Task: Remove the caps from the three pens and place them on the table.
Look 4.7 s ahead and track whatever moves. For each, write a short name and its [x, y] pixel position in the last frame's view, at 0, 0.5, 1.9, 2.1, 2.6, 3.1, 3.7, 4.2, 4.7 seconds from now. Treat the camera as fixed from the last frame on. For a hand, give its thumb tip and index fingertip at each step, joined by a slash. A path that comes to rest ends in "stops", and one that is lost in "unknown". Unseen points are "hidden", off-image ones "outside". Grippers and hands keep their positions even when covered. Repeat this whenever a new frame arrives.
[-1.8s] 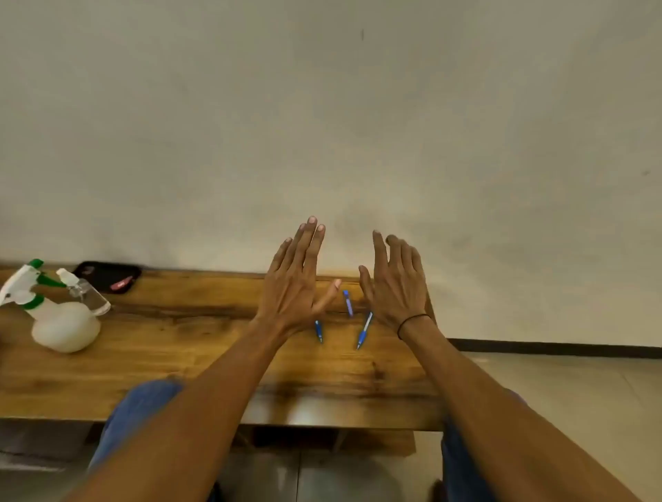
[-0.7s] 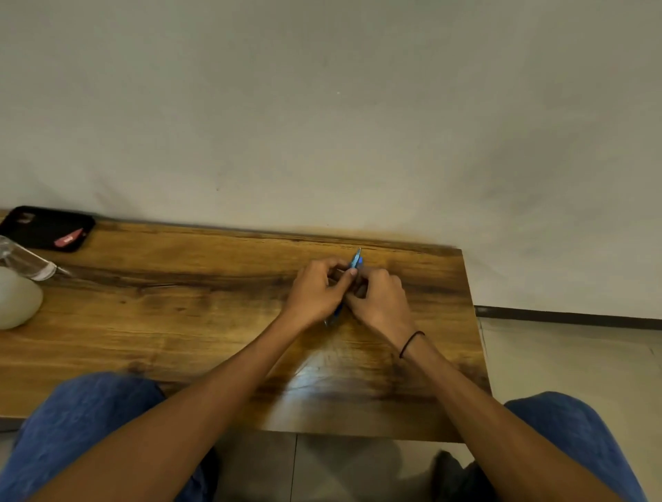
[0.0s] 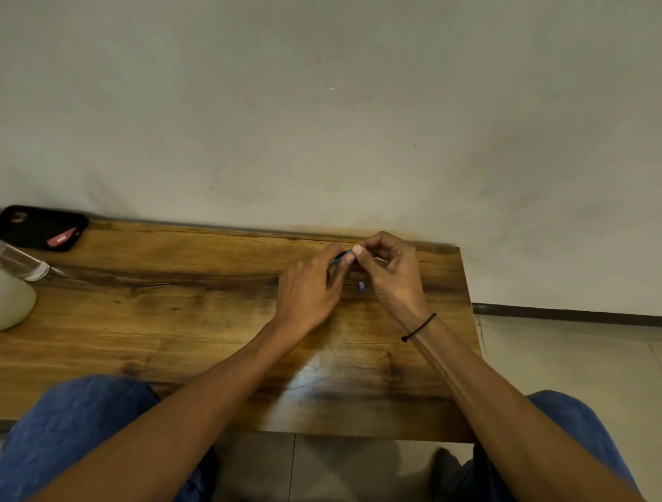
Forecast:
blue mechanical pencil: [335, 262] [329, 267] [338, 273] [336, 275] [332, 292] [339, 294] [339, 288] stops
translucent purple lead case: [361, 284] [361, 284] [361, 284] [361, 284] [361, 284] [361, 284] [361, 284] [359, 273] [340, 271]
left hand: [350, 254]/[343, 257] [344, 259]/[335, 264] [351, 268]/[344, 264] [351, 269]/[347, 265] [340, 271]/[345, 272] [341, 272]/[342, 270] [331, 267]/[331, 265] [329, 263]/[329, 261] [329, 250]/[331, 255]
right hand: [358, 250]/[360, 257] [383, 257]/[382, 257] [358, 263]/[357, 266] [370, 257]/[368, 261] [392, 287]/[393, 290] [373, 273]/[383, 277] [345, 306]/[360, 292] [363, 280]/[367, 276] [336, 274]/[347, 277]

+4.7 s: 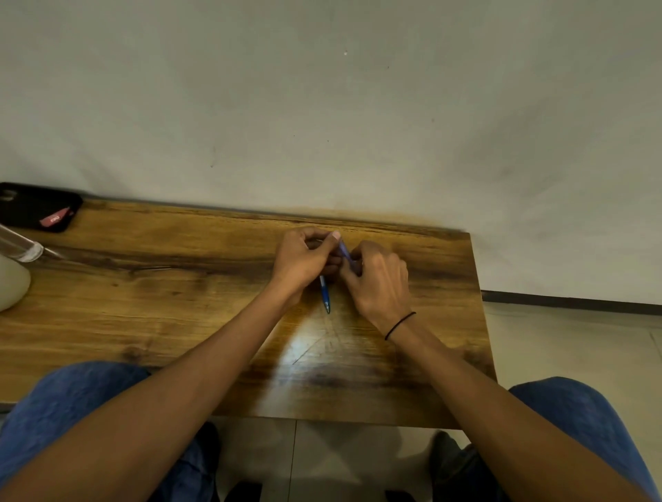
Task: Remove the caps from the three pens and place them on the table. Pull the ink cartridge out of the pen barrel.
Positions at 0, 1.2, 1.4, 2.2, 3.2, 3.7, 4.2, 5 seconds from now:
translucent purple lead case: [348, 256] [361, 255] [358, 256] [338, 245] [330, 251] [328, 249] [328, 251] [370, 217]
left hand: [336, 234]/[338, 239] [310, 259]/[310, 261] [304, 270]/[298, 272] [266, 212]/[329, 218] [259, 214]/[334, 214] [257, 211]/[333, 209] [259, 210]/[335, 210] [330, 214]/[333, 217]
right hand: [343, 259]/[354, 262] [353, 245]/[365, 250] [352, 247]/[363, 251] [342, 253]/[338, 238] [351, 256]/[324, 229] [348, 257]/[324, 238] [349, 260]/[326, 245] [387, 231]/[371, 206]

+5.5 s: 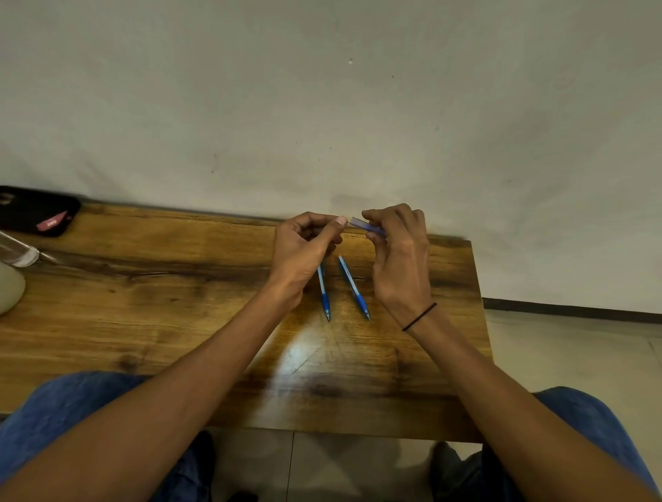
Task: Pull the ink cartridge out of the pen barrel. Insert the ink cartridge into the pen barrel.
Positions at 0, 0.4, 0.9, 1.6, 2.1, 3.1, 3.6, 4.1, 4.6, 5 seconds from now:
blue mechanical pencil: [354, 288] [354, 288] [354, 288] [354, 288] [354, 288] [354, 288] [346, 274] [346, 252] [342, 245] [335, 252]
translucent purple lead case: [368, 227] [365, 228] [370, 227] [377, 223] [381, 218] [361, 269] hidden hidden hidden hidden
thin pencil lead: [348, 219] [348, 219] [348, 218] [344, 211] [337, 202] [344, 210] [341, 210] [324, 194] [328, 186] [342, 208]
left hand: [340, 220]/[340, 223] [338, 223]/[340, 224] [335, 215]/[337, 216] [324, 206]/[326, 207] [315, 202]/[317, 202] [321, 208]/[322, 210] [319, 206]/[320, 209] [301, 188]/[302, 190] [303, 181]/[305, 187] [320, 204]/[323, 207]
right hand: [382, 237]/[370, 216] [378, 239]/[366, 218] [381, 235]/[372, 213] [393, 233]/[380, 209] [379, 225]/[384, 213] [362, 264]/[368, 266] [342, 277]/[356, 273] [351, 260]/[356, 249] [339, 246]/[342, 246] [342, 257]/[340, 258]

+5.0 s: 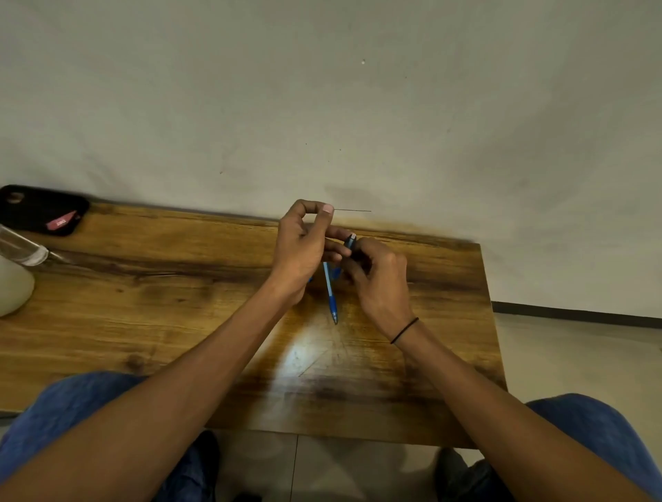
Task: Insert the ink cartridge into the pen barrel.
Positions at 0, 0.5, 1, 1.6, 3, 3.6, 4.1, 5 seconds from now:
blue mechanical pencil: [344, 255] [337, 252] hidden hidden [336, 256] [381, 237] [353, 223] [356, 231]
thin pencil lead: [350, 210] [348, 211] [347, 203] [358, 224] hidden hidden hidden [394, 220]
left hand: [328, 205]/[330, 209] [326, 208]/[327, 212] [322, 206]/[326, 213] [347, 220]/[347, 226] [298, 211]/[346, 221] [375, 231]/[375, 226] [352, 209]/[351, 205] [358, 220]/[354, 217]
right hand: [349, 259]/[347, 260] [336, 261]/[345, 255] [357, 233]/[357, 233] [377, 229]/[374, 222] [351, 254]/[349, 257] [371, 233]/[368, 236] [388, 227]/[388, 227] [386, 225]/[387, 226]

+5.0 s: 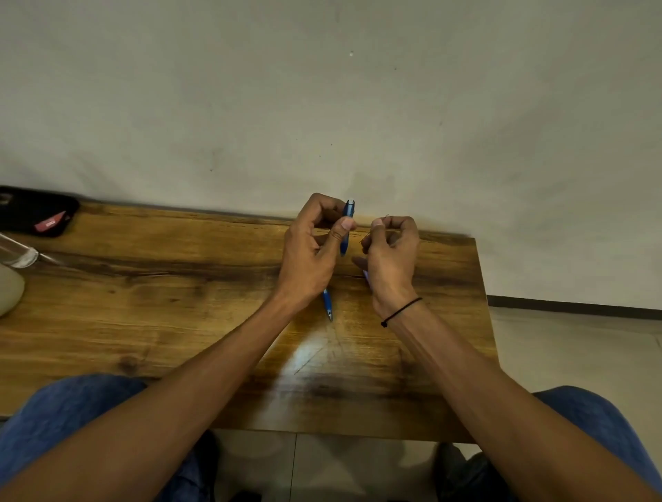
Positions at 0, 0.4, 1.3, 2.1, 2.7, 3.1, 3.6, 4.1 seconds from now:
blue mechanical pencil: [346, 228] [345, 238] stops
thin pencil lead: [387, 216] [363, 210] [355, 217] hidden hidden hidden hidden hidden
left hand: [349, 216]/[346, 214] [347, 230]/[345, 224] stops
right hand: [379, 221]/[379, 222] [376, 196]/[378, 200] [363, 199]/[366, 202] [358, 207]/[363, 205] [359, 208]/[364, 206] [378, 235]/[377, 234] [404, 269]/[401, 257] [395, 273]/[397, 259]

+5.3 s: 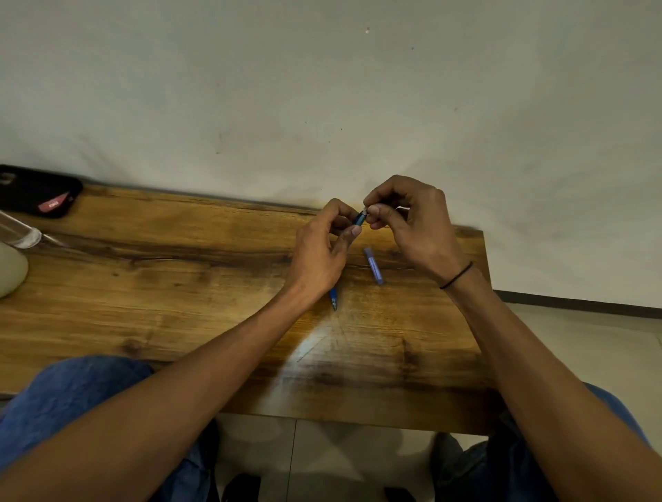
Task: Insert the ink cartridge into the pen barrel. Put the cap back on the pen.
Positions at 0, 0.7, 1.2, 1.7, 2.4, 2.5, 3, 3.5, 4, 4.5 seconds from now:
blue mechanical pencil: [352, 228] [356, 231] [355, 233] [353, 224] [353, 221] [353, 221] [358, 225] [358, 229] [364, 219] [408, 185]
small clear pencil end cap: hidden hidden hidden hidden hidden hidden [376, 209] [395, 189] [417, 165] [444, 136]
left hand: [357, 225]/[354, 220] [359, 231]/[357, 226] [355, 232]/[354, 229] [352, 223]/[352, 221] [355, 221]/[354, 214] [355, 221]/[354, 214] [358, 225]/[356, 219] [360, 229]/[357, 223] [365, 219]/[362, 216] [332, 173]/[330, 185]
right hand: [376, 204]/[370, 202] [389, 234]/[380, 218] [387, 215]/[375, 219] [370, 211]/[371, 207] [403, 252]/[397, 251] [398, 239]/[393, 238] [386, 201]/[383, 201] [379, 211]/[376, 209] [375, 193]/[379, 201] [439, 142]/[411, 162]

